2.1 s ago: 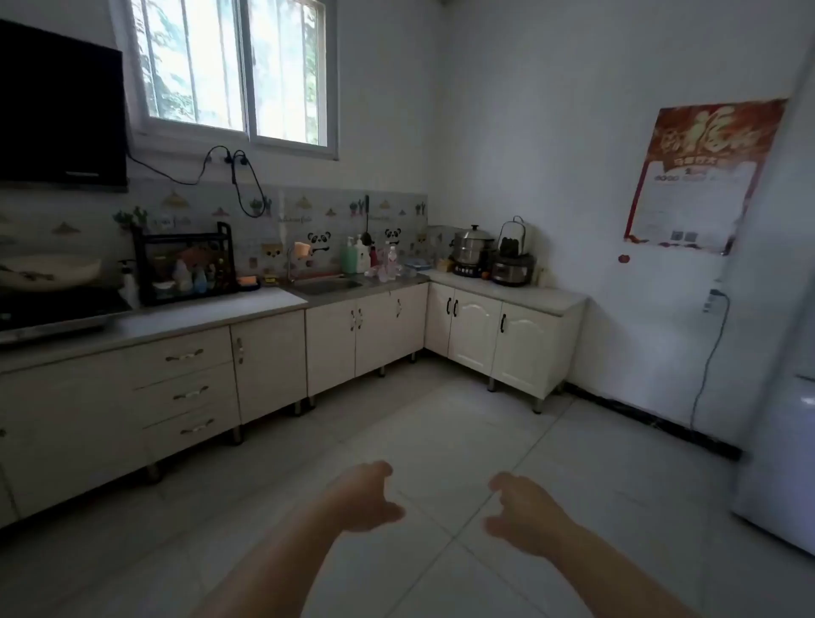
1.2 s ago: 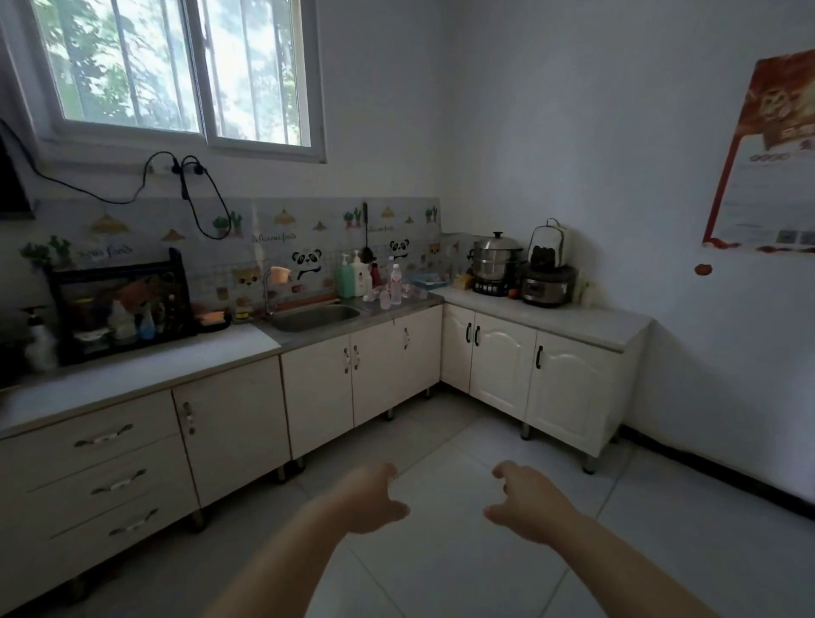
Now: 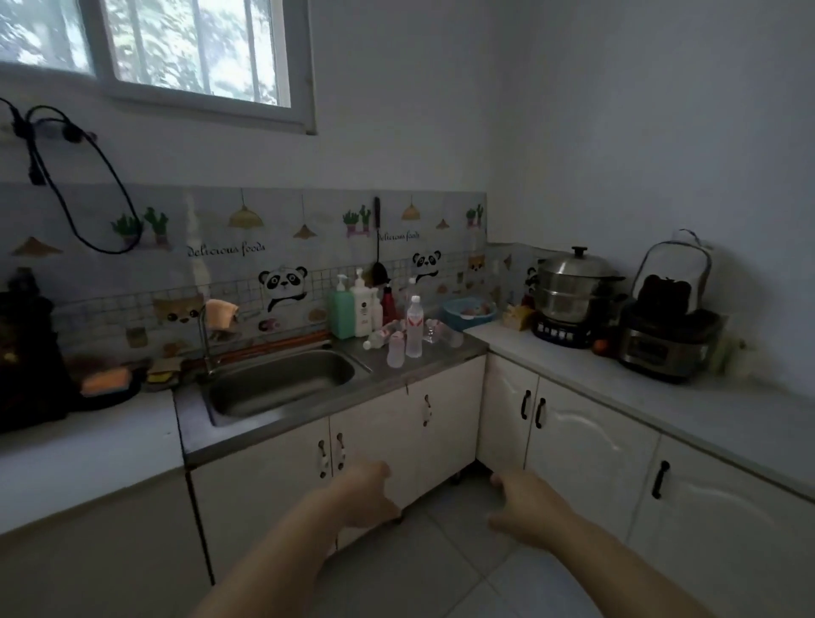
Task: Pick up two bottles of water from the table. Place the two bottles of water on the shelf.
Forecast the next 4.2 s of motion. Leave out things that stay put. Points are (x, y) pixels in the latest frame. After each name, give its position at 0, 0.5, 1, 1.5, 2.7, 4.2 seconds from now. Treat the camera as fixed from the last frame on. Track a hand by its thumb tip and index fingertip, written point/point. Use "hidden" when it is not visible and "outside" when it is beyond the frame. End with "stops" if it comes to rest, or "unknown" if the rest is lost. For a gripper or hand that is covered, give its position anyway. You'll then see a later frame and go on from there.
clear water bottle with red label: (396, 348) (396, 348) (396, 348) (396, 348) (398, 342) (345, 268)
clear water bottle with red label: (446, 334) (446, 334) (446, 334) (446, 334) (444, 331) (389, 248)
left hand: (399, 502)/(387, 463) (425, 387)/(415, 371) (411, 331)/(406, 323) (411, 318)/(408, 316) (409, 336)/(392, 331) (357, 268)/(334, 255)
right hand: (484, 512)/(492, 471) (477, 387)/(482, 376) (449, 336)/(452, 334) (445, 319)/(446, 316) (439, 333)/(447, 327) (382, 263)/(383, 249)

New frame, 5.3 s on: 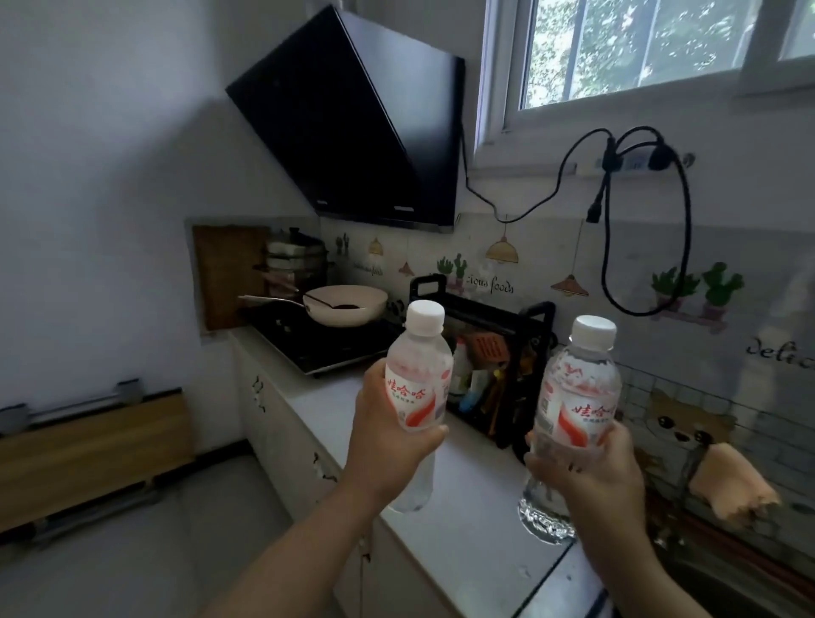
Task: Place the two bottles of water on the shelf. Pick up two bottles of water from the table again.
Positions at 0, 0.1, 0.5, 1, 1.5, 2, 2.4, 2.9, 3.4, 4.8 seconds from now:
clear water bottle with red label: (415, 405) (406, 385) (413, 308) (411, 272) (424, 248) (434, 256) (434, 254) (436, 256) (435, 257) (419, 260)
clear water bottle with red label: (570, 431) (541, 407) (479, 322) (442, 278) (438, 249) (446, 255) (448, 257) (446, 258) (445, 257) (432, 262)
left hand: (448, 424)/(418, 366) (435, 402)/(411, 352) (433, 323)/(418, 287) (427, 282)/(422, 262) (440, 259)/(432, 243) (449, 268)/(443, 253) (450, 267)/(442, 252) (448, 270)/(446, 253) (446, 271)/(444, 256) (431, 383)/(450, 382)
right hand: (524, 463)/(569, 417) (498, 437)/(541, 396) (453, 344)/(488, 319) (432, 300)/(456, 280) (434, 266)/(456, 253) (444, 273)/(459, 260) (445, 274)/(464, 262) (444, 277)/(460, 264) (444, 279)/(461, 264) (436, 415)/(467, 416)

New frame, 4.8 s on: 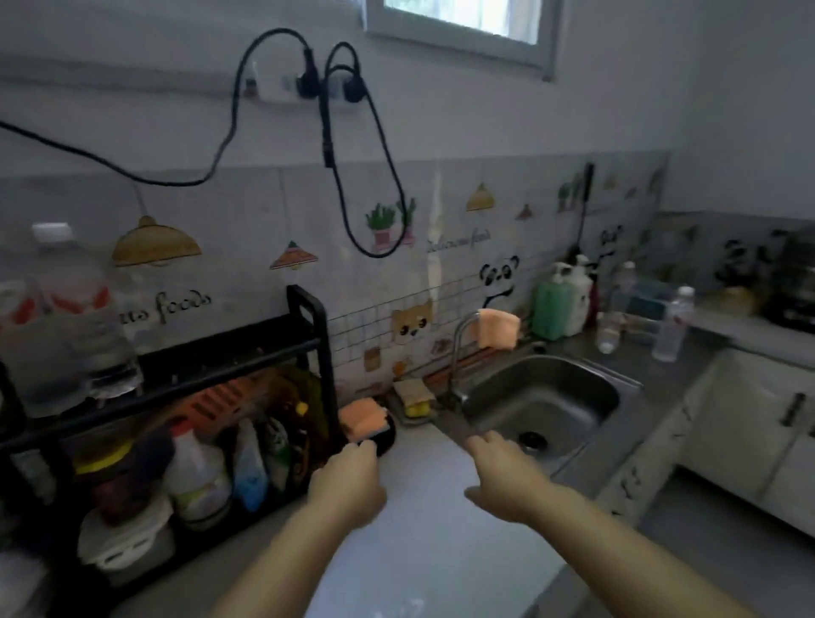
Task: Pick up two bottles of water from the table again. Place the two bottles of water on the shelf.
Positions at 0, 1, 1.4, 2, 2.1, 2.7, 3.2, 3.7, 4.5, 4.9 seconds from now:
clear water bottle with red label: (609, 331) (609, 331) (609, 331) (609, 331) (609, 331) (605, 331) (607, 350) (610, 343) (602, 330) (613, 283)
clear water bottle with red label: hidden (632, 323) (632, 323) (632, 323) (632, 323) (636, 323) (630, 330) (629, 330) (633, 302) (651, 243)
left hand: (372, 480)/(373, 452) (765, 414)/(747, 400) (721, 359)/(710, 351) (650, 316)/(641, 312) (644, 314)/(633, 310) (624, 326)/(600, 316) (615, 335)/(608, 329) (618, 326)/(589, 325) (621, 323)/(593, 310) (635, 280)/(610, 262)
right hand: (462, 483)/(467, 442) outside (783, 367)/(774, 357) (715, 311)/(708, 309) (705, 305)/(698, 305) (642, 315)/(634, 312) (636, 328)/(623, 315) (635, 328)/(623, 314) (642, 305)/(631, 291) (657, 251)/(653, 238)

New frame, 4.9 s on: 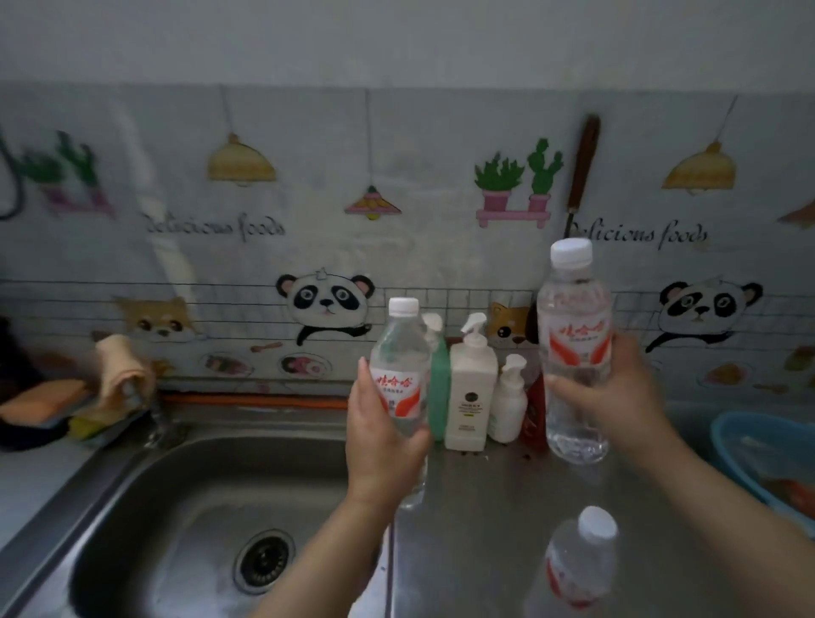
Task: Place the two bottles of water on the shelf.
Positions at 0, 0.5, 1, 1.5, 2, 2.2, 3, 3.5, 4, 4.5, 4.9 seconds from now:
clear water bottle with red label: (402, 400) outside outside outside outside outside outside outside outside outside outside
clear water bottle with red label: (576, 352) (153, 439) outside outside outside outside outside outside outside stops
left hand: (434, 421)/(368, 353) outside outside outside outside outside outside outside outside outside outside
right hand: (542, 380)/(564, 340) (39, 510)/(124, 420) outside outside outside outside outside outside outside outside outside

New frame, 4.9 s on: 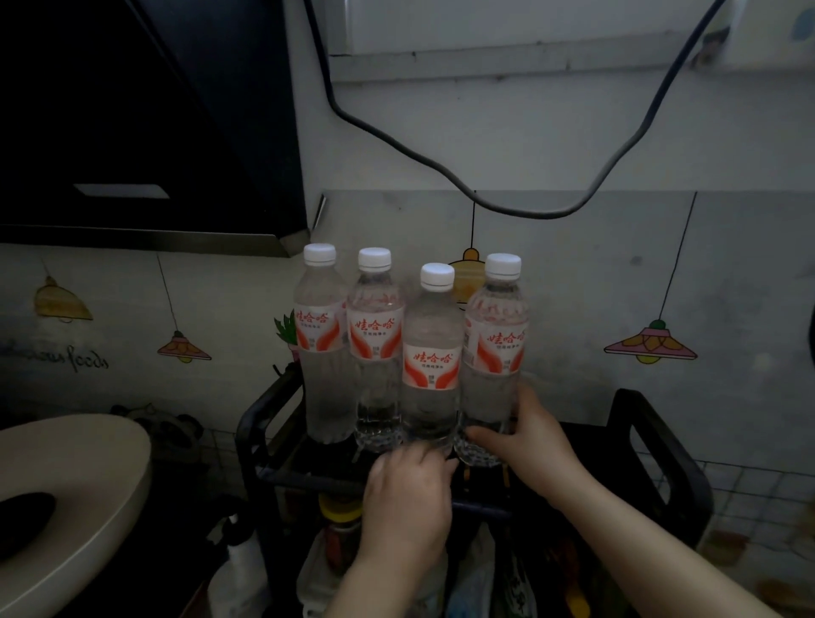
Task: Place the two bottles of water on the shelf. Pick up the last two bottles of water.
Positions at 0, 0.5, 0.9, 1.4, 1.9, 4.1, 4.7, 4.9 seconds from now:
left hand: (454, 468)/(450, 488) (463, 459)/(449, 456) (481, 495)/(471, 469) (651, 477)/(629, 421) unknown
right hand: (464, 428)/(488, 379) (465, 428)/(489, 380) (492, 441)/(514, 384) (668, 477)/(653, 397) outside outside outside outside

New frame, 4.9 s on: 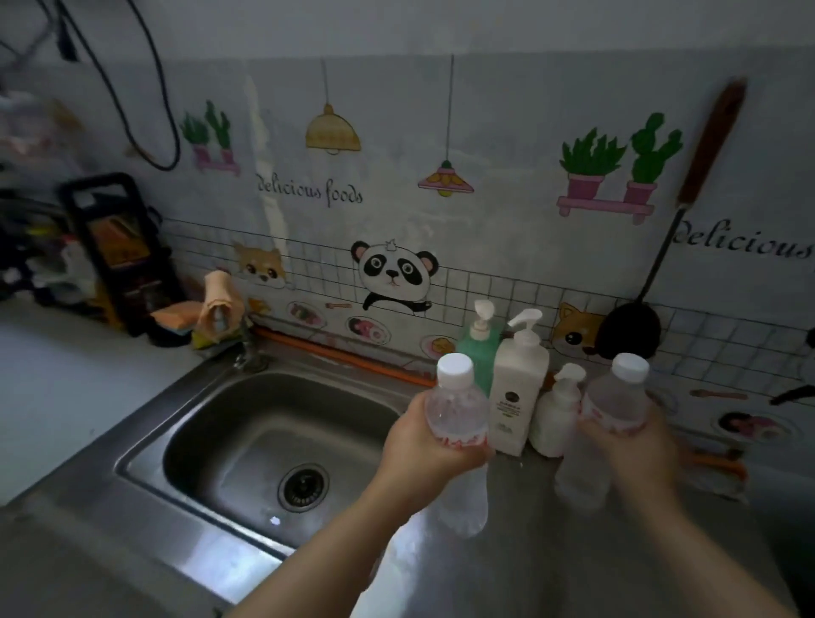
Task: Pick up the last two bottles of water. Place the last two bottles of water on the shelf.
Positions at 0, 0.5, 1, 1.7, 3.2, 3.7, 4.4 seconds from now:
clear water bottle with red label: (458, 445) (113, 391) outside outside outside outside outside
clear water bottle with red label: (602, 432) (181, 375) outside outside outside outside outside
left hand: (493, 451)/(458, 395) (199, 378)/(172, 327) outside outside outside/(6, 116) (18, 139)/(18, 118) (52, 170)/(54, 149)
right hand: (576, 417)/(608, 399) (303, 361)/(340, 319) outside outside (54, 144)/(64, 134) (49, 126)/(84, 124) (32, 128)/(47, 106)

